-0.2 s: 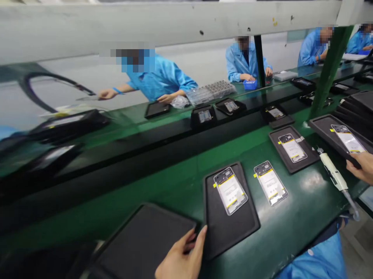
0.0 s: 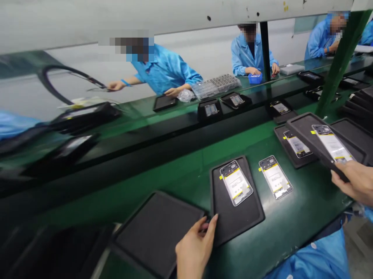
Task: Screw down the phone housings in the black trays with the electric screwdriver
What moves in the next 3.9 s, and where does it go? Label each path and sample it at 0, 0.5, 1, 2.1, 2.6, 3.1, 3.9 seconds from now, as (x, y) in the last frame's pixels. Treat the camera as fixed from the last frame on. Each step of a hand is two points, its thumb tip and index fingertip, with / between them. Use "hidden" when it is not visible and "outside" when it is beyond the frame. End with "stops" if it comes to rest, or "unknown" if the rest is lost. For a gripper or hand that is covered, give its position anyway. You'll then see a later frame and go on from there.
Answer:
phone with white battery label: (332, 145) (244, 183) (230, 196) hidden hidden hidden hidden
black foam tray: (325, 144) (233, 181) (228, 198) hidden hidden hidden hidden
black foam tray: (159, 234) (143, 244) (143, 244) hidden (228, 200) (213, 165) (225, 186)
phone with white battery label: (275, 177) (275, 177) (275, 177) (275, 172) (282, 183) (282, 183) (292, 181)
left hand: (218, 213)/(210, 217) (220, 206)/(221, 192) (211, 206)/(210, 191) unknown
right hand: (334, 171)/(332, 168) (239, 223)/(237, 217) (286, 177)/(284, 172) (277, 188)/(286, 175) (284, 189)/(286, 178) (288, 190)/(288, 174) (296, 183)/(294, 172)

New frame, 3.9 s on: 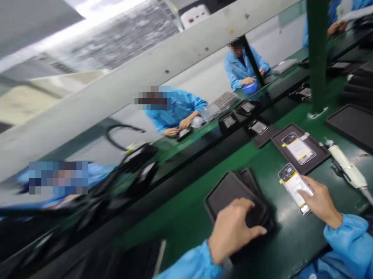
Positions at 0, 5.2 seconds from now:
black foam tray: (256, 198) (252, 179)
right hand: (300, 191)/(297, 179) (248, 210)/(253, 187)

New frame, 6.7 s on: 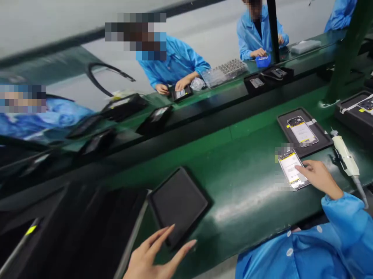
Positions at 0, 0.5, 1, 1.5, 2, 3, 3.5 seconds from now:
phone with white battery label: (293, 169) (248, 169) (240, 167) (244, 168) (247, 169) (256, 162) (246, 169)
black foam tray: (178, 205) (215, 178) (244, 178) stops
left hand: (191, 239)/(176, 225) (246, 201)/(253, 195) (244, 178)/(246, 170) (247, 178)/(247, 172) (247, 178)/(247, 173) (228, 177)/(228, 176) (233, 182)/(228, 179)
right hand: (294, 166)/(297, 168) (270, 172)/(276, 168) (252, 170)/(260, 168) (255, 164)/(258, 170) (256, 165)/(258, 171) (256, 165)/(258, 167) (280, 147)/(285, 147)

